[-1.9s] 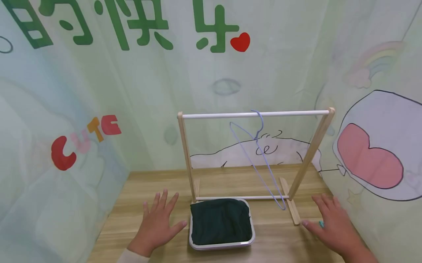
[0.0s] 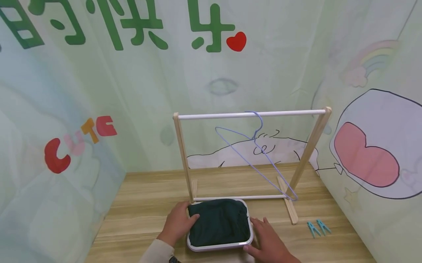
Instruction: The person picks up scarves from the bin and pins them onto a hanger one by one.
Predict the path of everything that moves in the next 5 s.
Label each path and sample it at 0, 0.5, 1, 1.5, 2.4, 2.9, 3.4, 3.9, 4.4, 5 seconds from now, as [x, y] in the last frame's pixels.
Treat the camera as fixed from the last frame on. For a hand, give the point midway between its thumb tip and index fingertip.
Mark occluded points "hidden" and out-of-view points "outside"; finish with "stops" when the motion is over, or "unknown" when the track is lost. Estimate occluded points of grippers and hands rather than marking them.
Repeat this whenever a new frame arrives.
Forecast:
dark green fringed scarf: [219, 222] [220, 222] [220, 222] [219, 221] [215, 211] [210, 208] [211, 204] [210, 209] [212, 211] [212, 213]
left hand: [188, 208] [191, 213] [194, 212] [195, 204] [190, 183] [187, 170] [188, 164] [186, 166] [188, 168] [190, 170]
right hand: [237, 230] [236, 229] [236, 229] [236, 228] [236, 228] [237, 228] [240, 226] [289, 191] [278, 179] [273, 182]

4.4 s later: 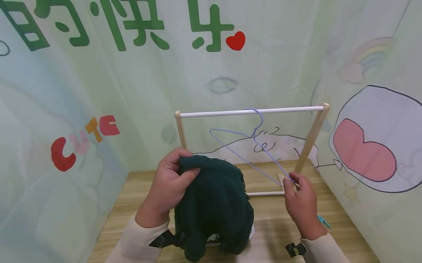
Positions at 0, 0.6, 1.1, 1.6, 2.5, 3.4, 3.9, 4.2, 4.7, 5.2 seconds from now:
dark green fringed scarf: [214, 205] [213, 206] [215, 207] [219, 207] [235, 209] [240, 210] [235, 210] [236, 210] [238, 211] [245, 215]
blue wire hanger: [255, 151] [256, 151] [254, 149] [246, 171] [251, 174] [237, 184] [228, 192] [228, 196] [235, 189] [241, 184]
left hand: [190, 164] [192, 166] [193, 166] [198, 167] [215, 169] [221, 164] [215, 160] [209, 157] [208, 158] [219, 166]
right hand: [278, 175] [273, 178] [276, 180] [276, 196] [286, 203] [277, 212] [266, 220] [267, 221] [276, 214] [288, 207]

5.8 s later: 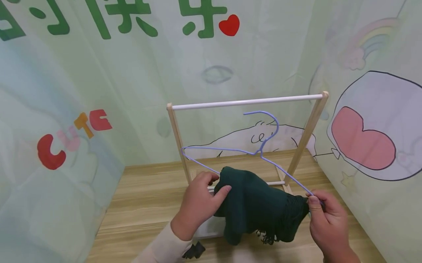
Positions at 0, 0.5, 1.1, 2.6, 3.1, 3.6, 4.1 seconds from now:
dark green fringed scarf: [257, 206] [259, 209] [253, 206] [251, 215] [251, 209] [248, 200] [248, 198]
blue wire hanger: [256, 165] [249, 168] [256, 165] [262, 174] [259, 165] [254, 157] [252, 154]
left hand: [217, 182] [222, 193] [207, 182] [188, 173] [186, 171] [184, 169] [183, 168]
right hand: [301, 194] [292, 194] [300, 193] [312, 187] [322, 174] [328, 186] [315, 199]

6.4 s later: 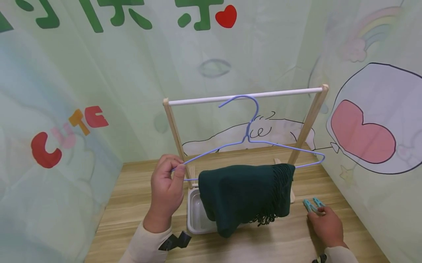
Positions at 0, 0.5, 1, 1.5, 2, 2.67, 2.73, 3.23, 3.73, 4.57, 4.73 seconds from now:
turquoise clothespin: [310, 206] [312, 201] [314, 196] [317, 189] [321, 182] [330, 173] [331, 173] [336, 167] [337, 163] [325, 159] [320, 159]
right hand: [306, 210] [306, 204] [307, 199] [311, 193] [315, 187] [325, 180] [326, 179] [330, 174] [333, 170] [324, 167] [318, 167]

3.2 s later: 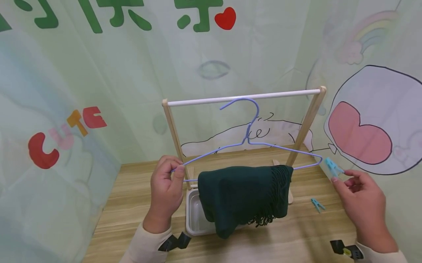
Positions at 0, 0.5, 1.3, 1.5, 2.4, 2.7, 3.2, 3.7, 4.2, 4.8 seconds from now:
blue wire hanger: [247, 153] [248, 152] [248, 152] [248, 153] [250, 154] [250, 154] [252, 155] [254, 157] stops
turquoise clothespin: [334, 167] [335, 164] [324, 160] [319, 160] [278, 167] [267, 170] [252, 173] [240, 176] [225, 175] [214, 178]
right hand: [328, 174] [331, 170] [322, 168] [317, 168] [278, 172] [268, 172] [253, 173] [239, 174] [223, 173] [210, 175]

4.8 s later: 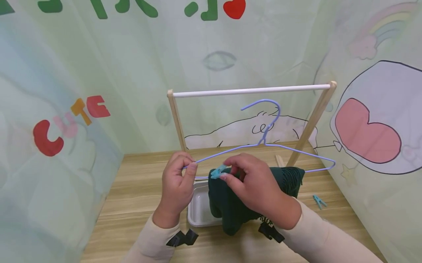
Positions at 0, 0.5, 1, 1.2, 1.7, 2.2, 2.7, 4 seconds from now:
dark green fringed scarf: [253, 196] [253, 196] [254, 194] [253, 192] [255, 193] [255, 194] [252, 192] [251, 187]
blue wire hanger: [261, 153] [262, 154] [263, 153] [263, 153] [265, 154] [263, 152] [260, 151] [255, 144]
turquoise clothespin: [219, 172] [218, 173] [216, 174] [215, 174] [216, 175] [216, 174] [213, 173] [207, 169]
right hand: [215, 170] [214, 172] [211, 173] [211, 173] [209, 174] [207, 171] [226, 170] [319, 179]

